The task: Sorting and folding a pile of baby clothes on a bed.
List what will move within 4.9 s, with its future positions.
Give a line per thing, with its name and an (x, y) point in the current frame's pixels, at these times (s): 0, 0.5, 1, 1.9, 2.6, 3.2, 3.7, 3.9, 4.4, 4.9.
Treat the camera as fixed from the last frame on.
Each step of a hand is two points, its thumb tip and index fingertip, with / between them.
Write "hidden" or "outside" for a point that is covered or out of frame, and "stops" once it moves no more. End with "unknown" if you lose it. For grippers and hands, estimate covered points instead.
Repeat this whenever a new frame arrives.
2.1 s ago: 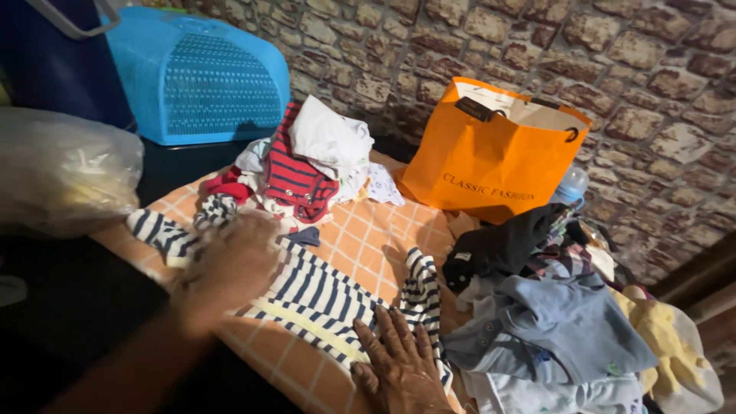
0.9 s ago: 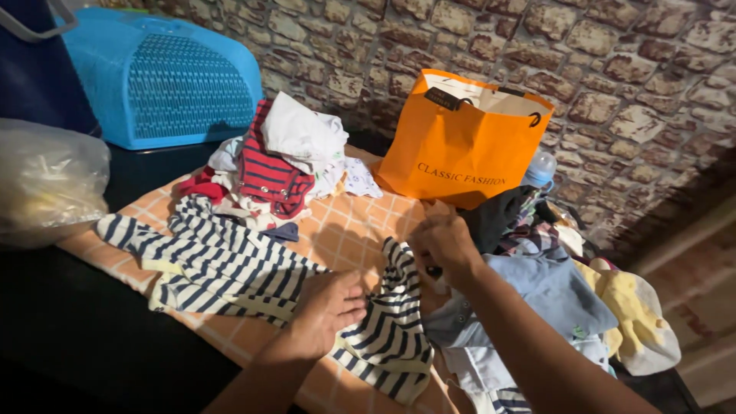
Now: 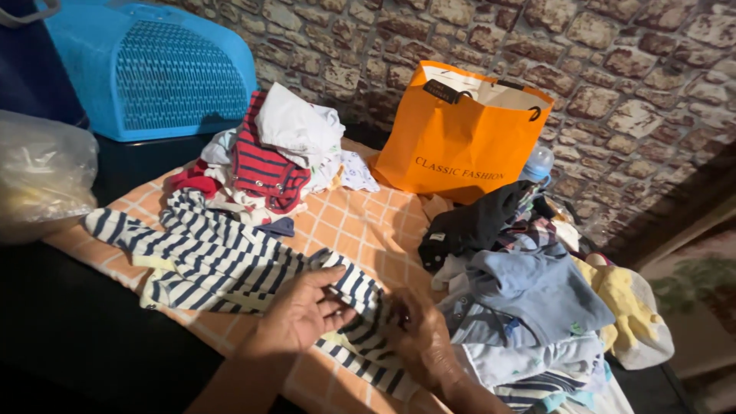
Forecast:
navy and cream striped baby romper: (262, 278) (252, 277) (310, 299) (301, 302) (304, 295) (297, 294) (296, 295) (294, 295) (272, 276) (296, 296)
left hand: (339, 271)/(343, 271) (315, 273)/(311, 265) (308, 291)/(314, 269) (325, 271)/(309, 236) (299, 280)/(300, 267) (277, 279)/(286, 282) (296, 275)/(300, 261) (266, 277)/(280, 266) (346, 287)/(351, 267) (358, 233)/(351, 227)
right hand: (385, 328)/(388, 302) (409, 302)/(403, 298) (414, 308)/(423, 277) (392, 337)/(397, 325) (382, 352)/(390, 339) (367, 370)/(369, 356) (387, 362)/(387, 350) (382, 373)/(369, 353) (379, 355)/(379, 342) (396, 317)/(393, 293)

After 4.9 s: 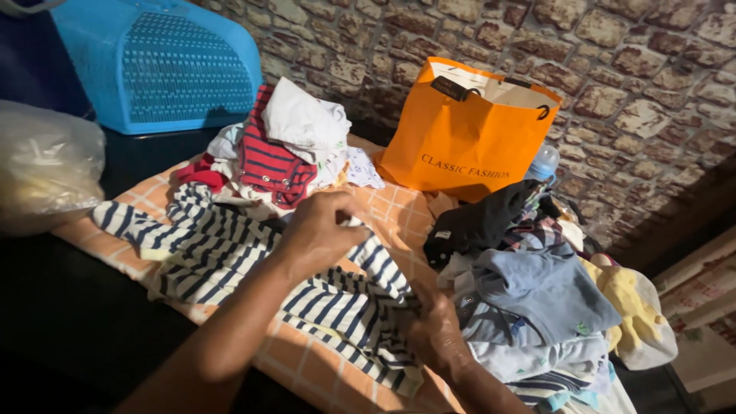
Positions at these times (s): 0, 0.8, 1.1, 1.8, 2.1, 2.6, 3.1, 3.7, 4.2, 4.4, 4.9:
navy and cream striped baby romper: (299, 293) (302, 294) (303, 297) (309, 298) (308, 298) (249, 272) (267, 274) (299, 295) (316, 301) (279, 286) (300, 287)
left hand: (363, 230)/(356, 225) (318, 228)/(318, 237) (328, 227)/(329, 235) (322, 253)/(318, 232) (319, 246)/(311, 227) (329, 261)/(328, 242) (354, 313)/(357, 288) (339, 256)/(382, 263) (314, 254)/(305, 249) (346, 272)/(343, 252) (362, 329)/(362, 293)
right hand: (399, 315)/(396, 291) (396, 314)/(394, 305) (402, 298)/(400, 304) (417, 302)/(413, 299) (393, 326)/(396, 323) (370, 335)/(367, 321) (387, 340)/(390, 344) (433, 261)/(401, 268) (370, 307)/(367, 293) (352, 346)/(354, 326) (393, 314)/(390, 292)

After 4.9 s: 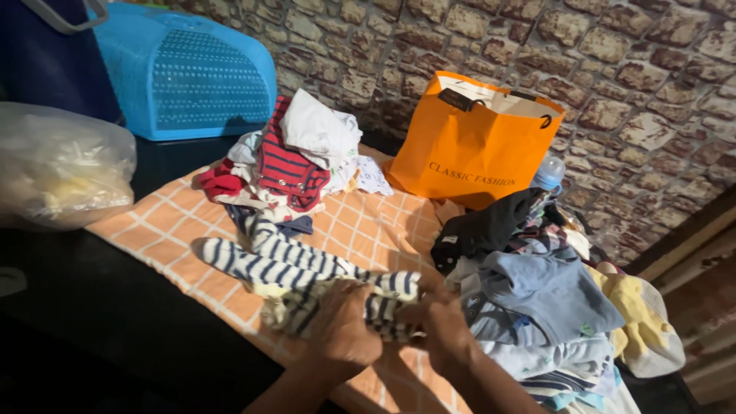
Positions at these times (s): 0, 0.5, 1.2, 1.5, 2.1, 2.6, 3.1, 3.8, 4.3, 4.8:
navy and cream striped baby romper: (311, 282) (331, 272) (309, 273) (328, 284) (364, 288) (415, 210) (417, 208) (433, 194) stops
white baby shorts with green trim: (319, 129) (319, 129) (319, 129) (319, 129) (319, 129) (319, 129) (319, 129) (326, 125) (332, 236) (381, 241)
left hand: (368, 327)/(369, 293) (386, 290)/(380, 286) (296, 267)/(291, 272) (317, 286)/(324, 283) (342, 295)/(356, 297) (337, 305)/(339, 304) (340, 273)/(338, 274) (331, 183)/(320, 161) (377, 287)/(378, 275) (374, 228)/(389, 206)
right hand: (398, 313)/(396, 293) (398, 283)/(401, 253) (379, 293)/(369, 292) (374, 288)/(362, 296) (388, 289)/(382, 286) (441, 209)/(431, 206) (418, 235)/(432, 202) (363, 286)/(361, 263) (388, 284)/(384, 269) (424, 216)/(426, 220)

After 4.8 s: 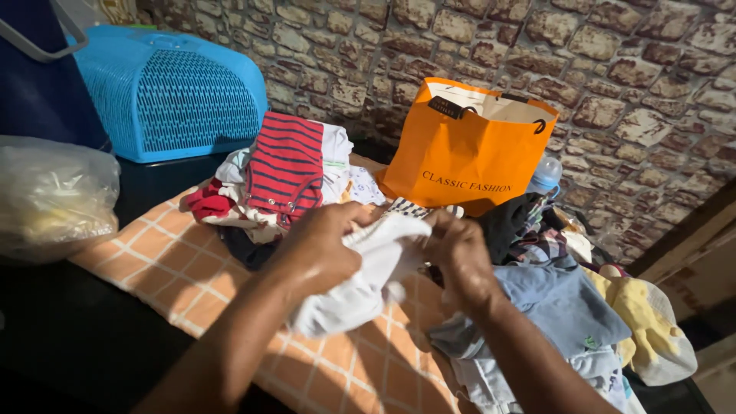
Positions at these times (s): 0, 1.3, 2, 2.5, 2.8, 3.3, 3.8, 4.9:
white baby shorts with green trim: (362, 270) (372, 269) (350, 262) (358, 328) (351, 315) (419, 221) (394, 233) (404, 237)
red and navy striped onesie: (285, 164) (285, 164) (285, 164) (285, 164) (285, 164) (285, 164) (274, 158) (301, 259)
left hand: (356, 255)/(372, 230) (369, 189)/(353, 186) (372, 224)/(391, 197) (319, 260)/(326, 257) (343, 269)/(318, 219) (290, 212)/(274, 192) (270, 182)/(245, 173) (371, 296)/(373, 298)
right hand: (411, 238)/(412, 242) (399, 216)/(417, 210) (444, 202)/(403, 174) (389, 275)/(385, 278) (376, 284)/(376, 239) (431, 185)/(433, 165) (398, 257)/(398, 230) (353, 328)/(353, 284)

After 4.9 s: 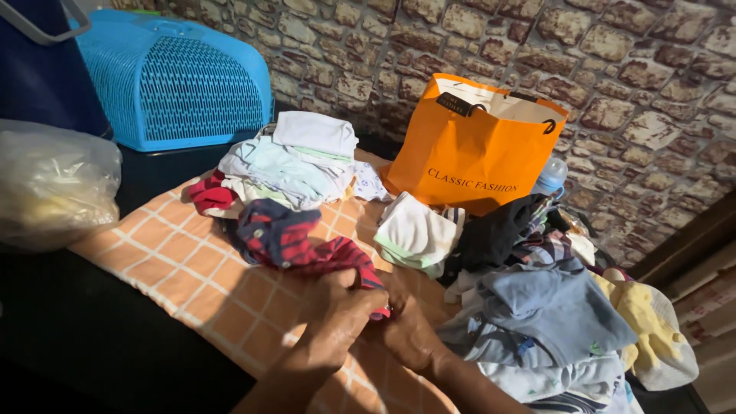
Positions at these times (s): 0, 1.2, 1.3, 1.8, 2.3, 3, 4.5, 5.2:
red and navy striped onesie: (320, 253) (359, 250) (327, 248) (340, 334) (372, 311) (300, 313) (402, 222) (427, 228)
left hand: (379, 292)/(380, 293) (257, 231)/(268, 235) (231, 200)/(230, 202) (303, 280)/(295, 259) (347, 294)/(340, 281) (265, 279)/(266, 262) (280, 297)/(279, 287) (279, 301)/(280, 293)
right hand: (359, 323)/(360, 279) (468, 221)/(453, 206) (461, 238)/(449, 223) (429, 328)/(410, 325) (472, 269)/(459, 266) (364, 310)/(367, 298) (432, 243)/(435, 203) (521, 259)/(535, 231)

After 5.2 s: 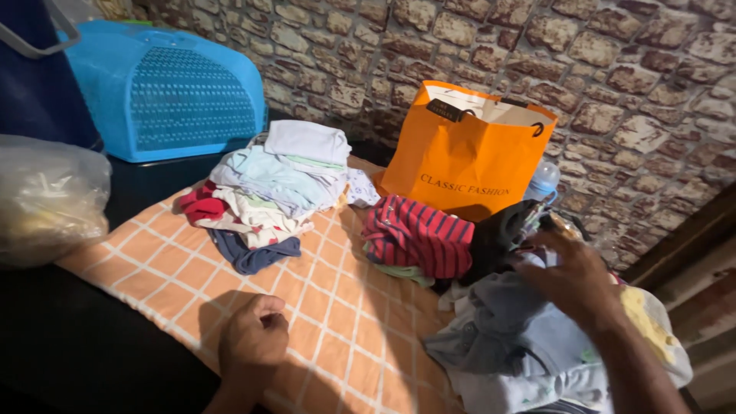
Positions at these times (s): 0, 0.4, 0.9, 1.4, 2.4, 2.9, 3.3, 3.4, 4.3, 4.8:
blue-grey onesie with green lettering: (523, 322) (545, 328) (457, 331) (385, 271) (391, 203) (380, 282) (336, 226) (326, 218) (288, 355) (291, 335)
left hand: (277, 314)/(278, 306) (326, 313)/(327, 303) (414, 229)/(412, 231) (406, 187)/(409, 196) (275, 133)/(277, 109) (400, 211)/(396, 182) (327, 119)/(322, 83) (291, 103)/(284, 69) (187, 364)/(199, 341) (229, 303)/(186, 272)
right hand: (518, 269)/(531, 240) (570, 281)/(579, 278) (483, 213)/(488, 231) (477, 232)/(472, 216) (541, 152)/(539, 140) (424, 194)/(423, 184) (390, 255)/(384, 241) (407, 232)/(402, 224) (401, 390)/(399, 383) (388, 332)/(386, 302)

